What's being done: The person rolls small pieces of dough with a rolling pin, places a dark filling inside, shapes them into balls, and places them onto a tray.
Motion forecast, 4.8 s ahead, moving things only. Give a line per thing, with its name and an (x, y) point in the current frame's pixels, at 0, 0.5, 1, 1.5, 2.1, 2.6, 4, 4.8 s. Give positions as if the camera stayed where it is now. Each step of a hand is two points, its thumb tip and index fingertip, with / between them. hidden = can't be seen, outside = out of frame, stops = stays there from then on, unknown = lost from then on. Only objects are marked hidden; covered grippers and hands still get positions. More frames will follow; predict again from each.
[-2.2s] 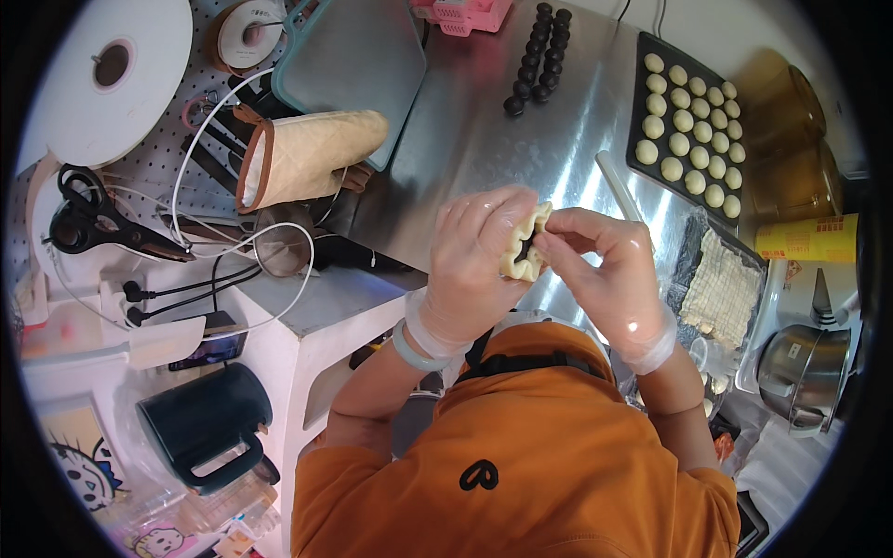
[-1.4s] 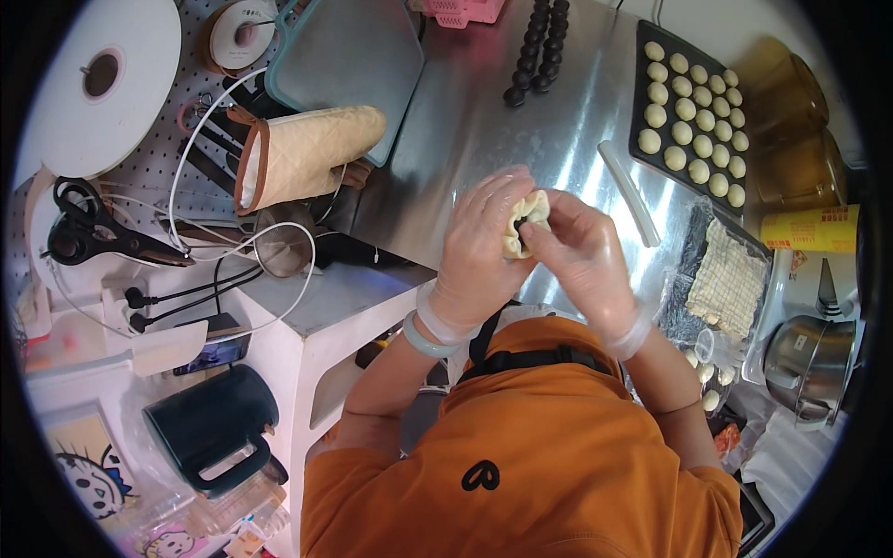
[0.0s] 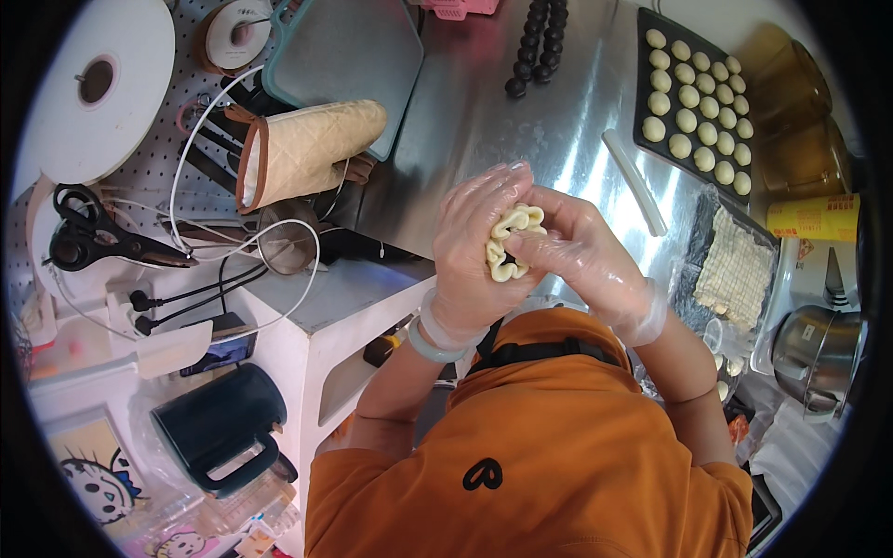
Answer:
dough ball with dark filling: (513, 243) (516, 240) (507, 247) (500, 259) stops
left hand: (547, 238)/(527, 180) (552, 242)/(517, 169) (548, 240)/(519, 194) (540, 233)/(517, 213) (534, 235)/(522, 200) (536, 243)/(523, 189) (533, 242)/(516, 189) (527, 242)/(501, 187)
right hand: (507, 237)/(489, 210) (519, 243)/(505, 215) (509, 251)/(495, 208) (496, 254)/(489, 217) (500, 264)/(493, 236) (499, 274)/(489, 232) (497, 270)/(498, 221) (500, 269)/(495, 211)

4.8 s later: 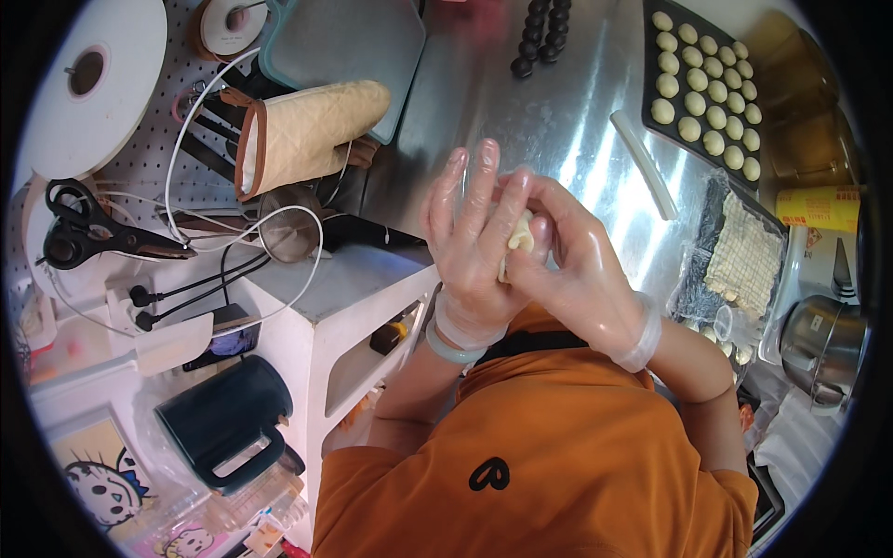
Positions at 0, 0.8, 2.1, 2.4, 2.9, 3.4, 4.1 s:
dough ball with dark filling: (518, 244) (523, 235) (532, 257) (534, 246) (525, 238) stops
left hand: (540, 223)/(512, 165) (549, 228)/(522, 158) (553, 238)/(545, 173) (562, 244)/(526, 159) (538, 222)/(527, 161) (543, 230)/(532, 165) (542, 222)/(528, 164)
right hand: (512, 252)/(505, 191) (519, 249)/(507, 205) (530, 265)/(522, 215) (533, 259)/(518, 220) (516, 248)/(510, 187) (517, 252)/(514, 208) (517, 251)/(519, 177)

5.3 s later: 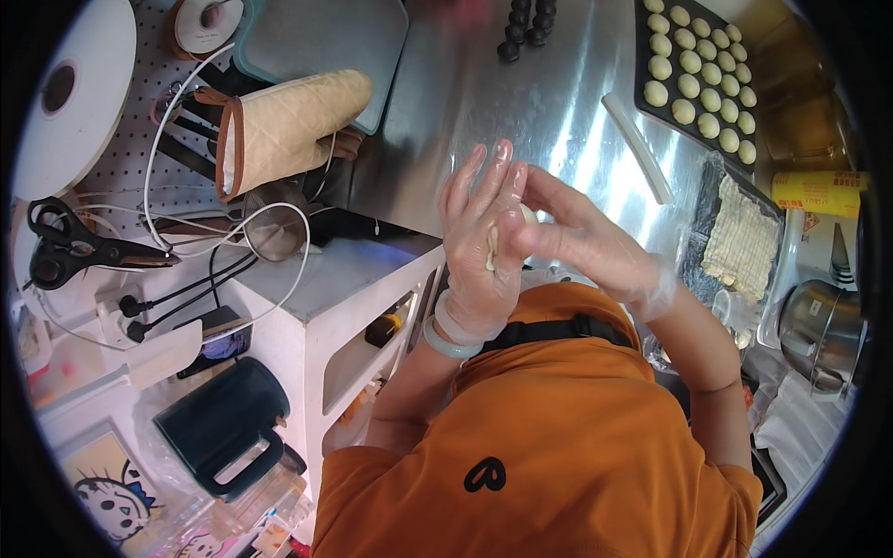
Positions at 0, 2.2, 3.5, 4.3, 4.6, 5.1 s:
dough ball with dark filling: (508, 234) (554, 278) (554, 269) (534, 246) (537, 249) (549, 258)
left hand: (520, 212)/(522, 159) (567, 321)/(592, 235) (533, 269)/(526, 245) (559, 275)/(522, 212) (520, 233)/(543, 217) (537, 235)/(558, 221)
right hand: (522, 212)/(494, 168) (577, 220)/(517, 252) (557, 254)/(515, 254) (588, 205)/(525, 223) (527, 303)/(538, 172) (530, 291)/(533, 183)

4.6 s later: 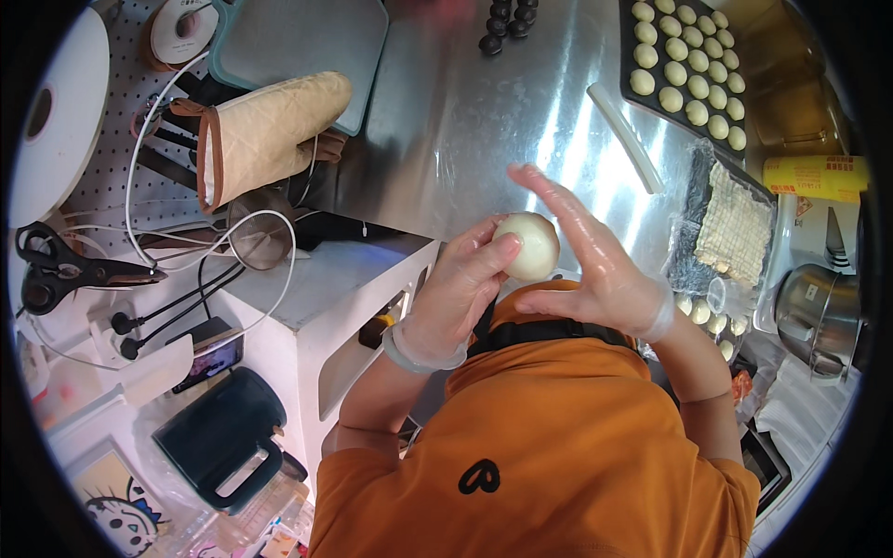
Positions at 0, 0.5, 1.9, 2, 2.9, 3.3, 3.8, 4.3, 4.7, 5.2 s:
dough ball with dark filling: (526, 247) (538, 256) (531, 249) (529, 254) (511, 270) (561, 300) (683, 368) (700, 370) (689, 358) (689, 343)
left hand: (507, 232)/(531, 214) (525, 233)/(546, 217) (527, 239)/(543, 215) (530, 242)/(542, 217) (525, 275)/(527, 230) (572, 310)/(565, 258) (693, 380)/(684, 333) (713, 383)/(705, 338) (702, 368)/(694, 325) (700, 349)/(693, 315)
right hand: (518, 303)/(523, 169) (521, 290)/(518, 181) (516, 294)/(534, 165) (525, 309)/(518, 179) (500, 307)/(513, 198) (539, 322)/(574, 243) (663, 390)/(710, 325) (673, 385)/(733, 334) (661, 379)/(717, 318) (660, 364)/(722, 304)

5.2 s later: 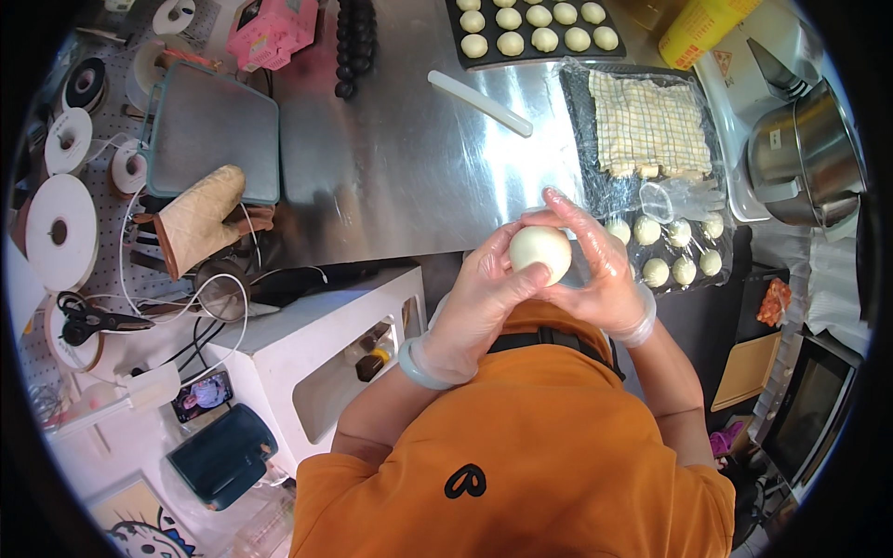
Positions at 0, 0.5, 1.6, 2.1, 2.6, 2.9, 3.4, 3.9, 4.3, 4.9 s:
dough ball with dark filling: (540, 254) (544, 256) (554, 276) (545, 276) (567, 275) (589, 272) (615, 278) (607, 273) (604, 275) (599, 275)
left hand: (541, 253)/(550, 224) (538, 249)/(547, 221) (564, 281)/(546, 241) (541, 266)/(553, 241) (521, 242)/(570, 255) (565, 236)/(604, 243) (593, 242)/(630, 258) (584, 234)/(624, 254) (600, 246)/(616, 257) (586, 240)/(616, 259)
right hand: (527, 293)/(543, 190) (525, 288)/(548, 195) (538, 297)/(553, 227) (558, 310)/(603, 200) (558, 316)/(594, 221) (628, 312)/(640, 241) (649, 312)/(667, 234) (635, 298)/(651, 215) (634, 293)/(647, 210) (609, 301)/(622, 214)

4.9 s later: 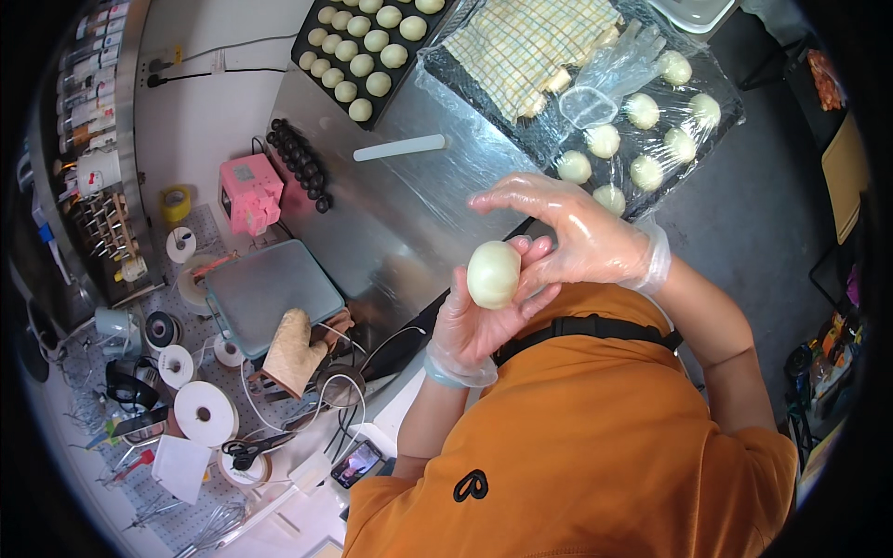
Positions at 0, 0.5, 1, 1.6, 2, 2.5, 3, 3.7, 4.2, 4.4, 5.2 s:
dough ball with dark filling: (494, 275) (517, 239) (567, 233) (598, 226) (520, 240) (526, 227) (549, 224) (491, 248) (508, 240) stops
clear plastic wrap sheet: (576, 92) (576, 92) (576, 92) (576, 92) (576, 92) (576, 92) (589, 97) (538, 74) (550, 94) stops
left hand: (444, 265)/(522, 237) (525, 243)/(512, 204) (551, 223)/(569, 207) (599, 218)/(602, 201) (513, 240)/(518, 222) (506, 226)/(525, 212) (524, 218)/(545, 205) (468, 248)/(488, 231) (482, 239)/(502, 225) (482, 242)/(502, 227) (481, 246)/(501, 230)
right hand: (519, 293)/(476, 206) (536, 285)/(503, 182) (560, 262)/(550, 198) (598, 248)/(590, 192) (566, 218)/(566, 168) (748, 92)/(751, 85) (748, 102)/(747, 104) (479, 159)/(477, 95) (657, 119)/(645, 72) (641, 131)/(627, 98) (673, 91)/(661, 60)

